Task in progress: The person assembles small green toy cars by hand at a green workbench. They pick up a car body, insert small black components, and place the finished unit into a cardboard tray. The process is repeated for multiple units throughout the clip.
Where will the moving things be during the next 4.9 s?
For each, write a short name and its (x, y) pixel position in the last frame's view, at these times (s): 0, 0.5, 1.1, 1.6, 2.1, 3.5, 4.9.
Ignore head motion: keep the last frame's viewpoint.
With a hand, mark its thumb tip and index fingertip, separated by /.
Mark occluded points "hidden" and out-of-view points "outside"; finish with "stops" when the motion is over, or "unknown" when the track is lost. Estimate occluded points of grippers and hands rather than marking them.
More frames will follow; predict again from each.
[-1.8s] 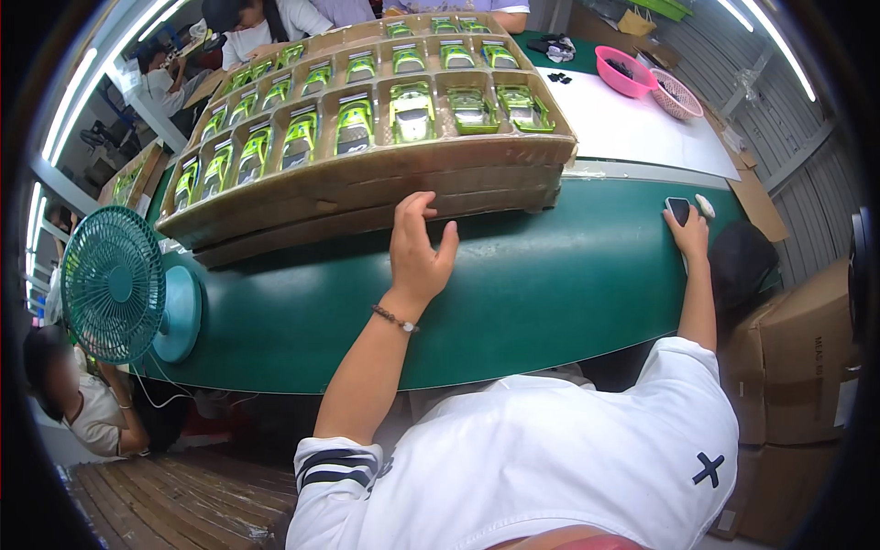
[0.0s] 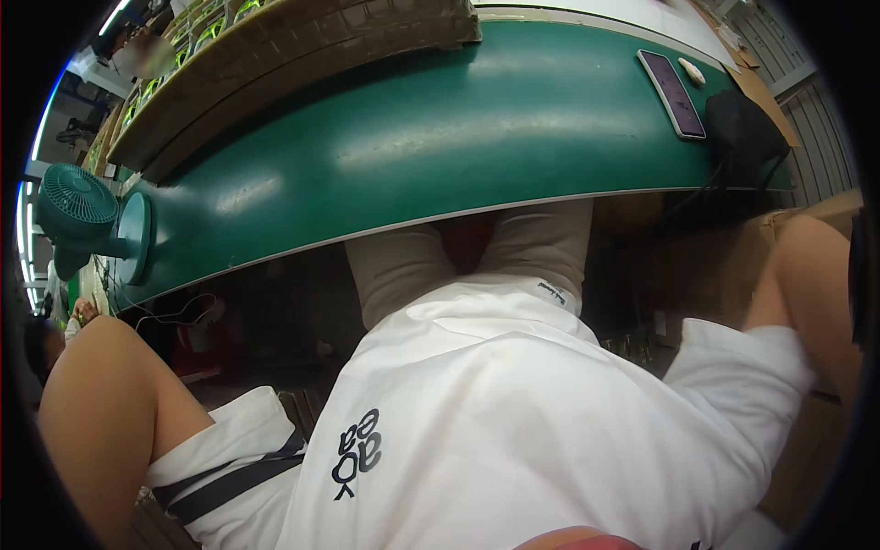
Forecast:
green toy car body: (254, 13) (254, 13) (254, 13) (254, 13) (261, 21) (472, 87) (469, 124)
small black plastic component: hidden outside outside outside outside hidden (461, 70)

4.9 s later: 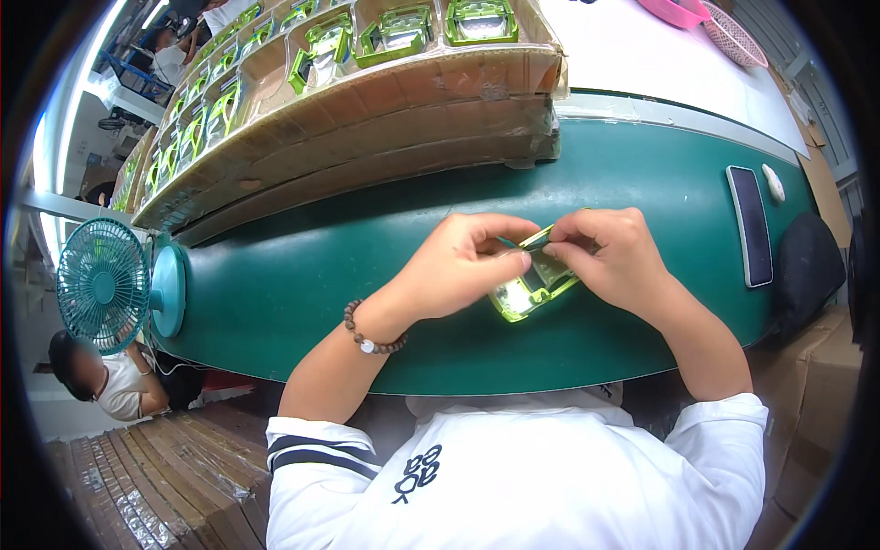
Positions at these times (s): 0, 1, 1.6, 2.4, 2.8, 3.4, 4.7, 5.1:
green toy car body: (533, 279) (536, 265) (537, 267) (538, 265) (543, 254) (543, 250) (542, 255) (534, 218)
left hand: (519, 246)/(533, 242) (517, 255)/(532, 236) (521, 253)/(536, 234) (526, 252)/(535, 230) (521, 232)/(525, 221) (523, 230)/(522, 210) (536, 257)/(541, 248) (541, 282)/(539, 255)
right hand: (557, 246)/(558, 240) (562, 242)/(568, 239) (555, 245)/(565, 243) (552, 241)/(562, 240) (552, 223)/(565, 214) (560, 225)/(566, 220) (571, 237)/(560, 214) (536, 284)/(565, 241)

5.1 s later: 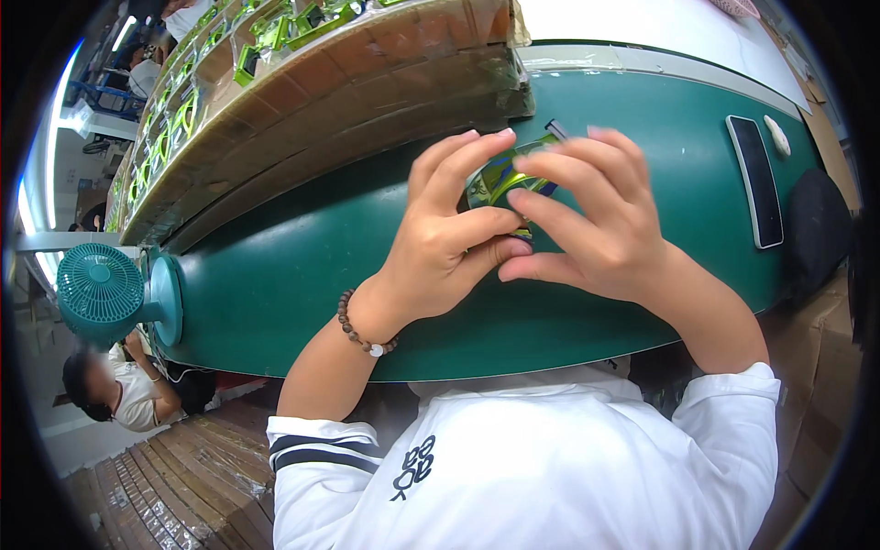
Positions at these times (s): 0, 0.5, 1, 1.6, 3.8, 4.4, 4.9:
green toy car body: (506, 183) (524, 204) (516, 201) (516, 199) (496, 200) (504, 177) (517, 177)
small black plastic component: hidden hidden hidden hidden outside (529, 192) (521, 196)
left hand: (521, 253)/(515, 224) (524, 286)/(511, 255) (508, 269)/(505, 252) (507, 270)/(523, 219) (445, 180)/(489, 165) (491, 175)/(490, 146) (497, 163)/(502, 154)
right hand: (513, 257)/(542, 206) (522, 278)/(551, 266) (538, 267)/(556, 265) (539, 266)/(558, 259) outside (539, 183)/(538, 166) (520, 171)/(514, 163)

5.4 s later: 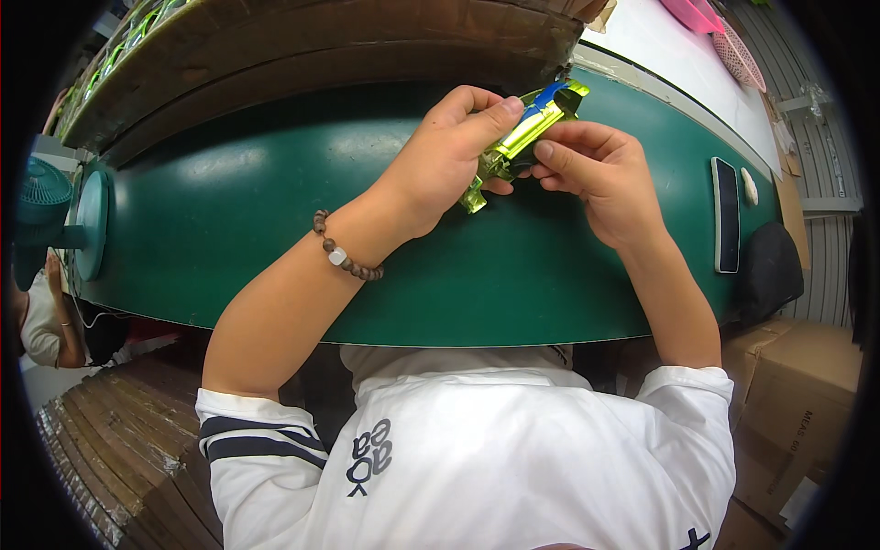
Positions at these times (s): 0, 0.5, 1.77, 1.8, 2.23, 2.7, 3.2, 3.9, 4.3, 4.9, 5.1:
green toy car body: (524, 137) (507, 136) (512, 140) (515, 142) (543, 153) (543, 152) (538, 157) (540, 158) (504, 172) (533, 167) (526, 169)
small black plastic component: (523, 166) (550, 186) (511, 214) (512, 210) hidden hidden hidden hidden hidden hidden hidden
left hand: (512, 95)/(517, 116) (489, 85)/(510, 110) (498, 97)/(515, 115) (501, 98)/(516, 116) (540, 134)/(527, 131) (539, 136)/(526, 131) (536, 132)/(526, 134) (545, 137)/(522, 139) (509, 127)/(512, 146) (505, 200)/(505, 182) (501, 207)/(507, 194)
right hand: (543, 148)/(536, 137) (567, 198)/(566, 191) (543, 216)/(542, 207) (541, 211)/(542, 201) (549, 162)/(539, 155) (546, 159)/(545, 160) (545, 160)/(535, 160) (521, 167)/(546, 161) (525, 211)/(533, 200) (537, 204)/(554, 205) (539, 205)/(555, 203)

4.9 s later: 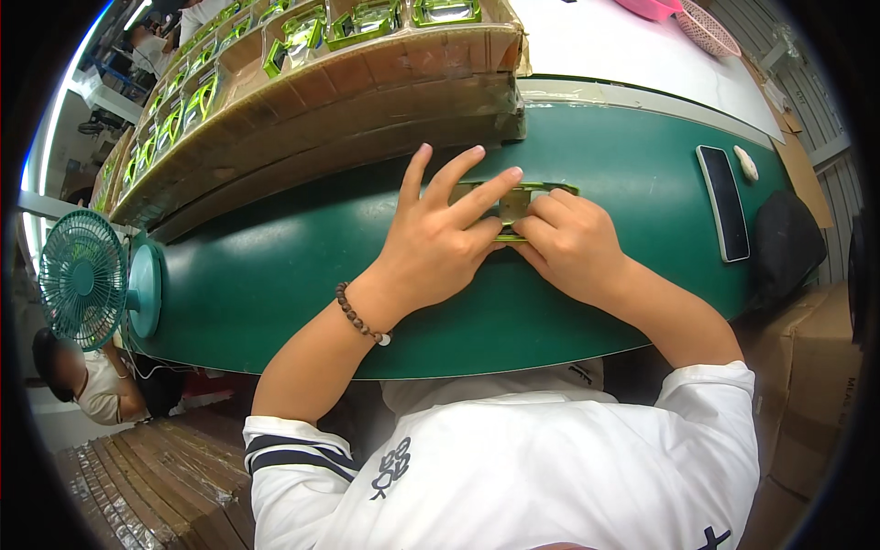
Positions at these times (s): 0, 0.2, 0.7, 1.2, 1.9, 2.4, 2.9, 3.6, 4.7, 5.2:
green toy car body: (512, 210) (506, 213) (520, 225) (516, 221) (512, 244) (524, 264) (535, 292) (531, 320) (522, 280) (551, 278)
left hand: (493, 244)/(488, 229) (492, 250)/(493, 239) (501, 258)/(509, 252) (493, 255)/(496, 247) (506, 273)/(494, 202) (504, 279)/(517, 214) (522, 284)/(532, 271) (507, 283)/(525, 282) (487, 278)/(512, 242) (513, 298)/(514, 256)
right hand: (522, 242)/(537, 239) (524, 242)/(537, 238) (536, 254)/(540, 251) (531, 251)/(533, 248) (526, 228)/(530, 197) (550, 172)/(540, 212) (547, 192)/(549, 214) (531, 292)/(502, 272) (541, 252)/(520, 210) (552, 228)/(536, 190)

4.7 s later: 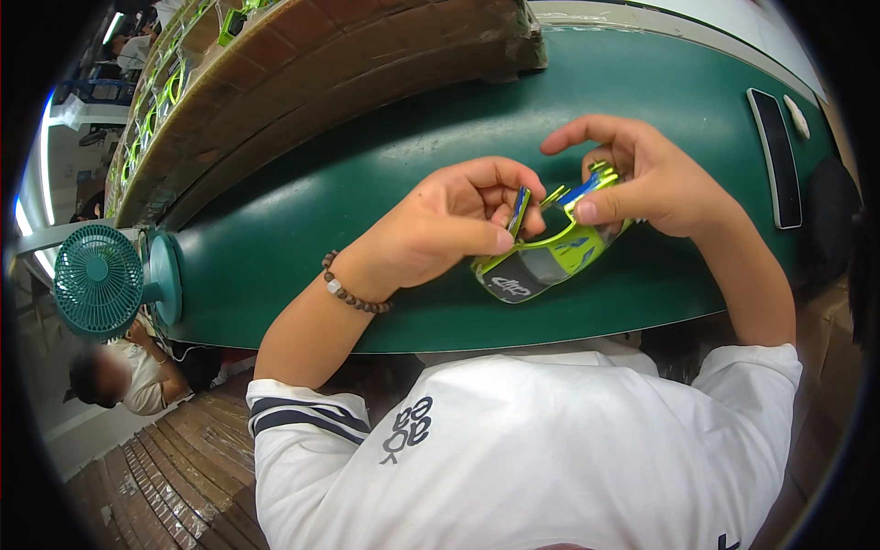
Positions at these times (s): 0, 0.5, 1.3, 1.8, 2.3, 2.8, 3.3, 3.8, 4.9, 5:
green toy car body: (553, 241) (588, 240) (519, 284) (537, 281) (569, 294) (551, 276) (540, 307) (533, 314) (545, 171) (526, 138)
small black plastic component: hidden hidden (540, 212) (553, 203) (552, 206) (550, 210) (548, 213) (549, 249) hidden hidden
left hand: (509, 242)/(541, 193) (542, 263)/(543, 211) (530, 217)/(546, 192) (537, 210)/(545, 184) (546, 246)/(542, 223) (536, 235)/(532, 195) (532, 230)/(534, 196) (546, 253)/(539, 241) (528, 233)/(503, 140) (526, 192)/(501, 132)
right hand: (575, 210)/(549, 152) (589, 180)/(567, 129) (554, 219)/(556, 188) (560, 209)/(561, 187) (556, 233)/(562, 217) (550, 213)/(554, 199) (554, 229)/(558, 202) (555, 253)/(571, 250) (658, 86)/(574, 72) (705, 138)/(590, 70)

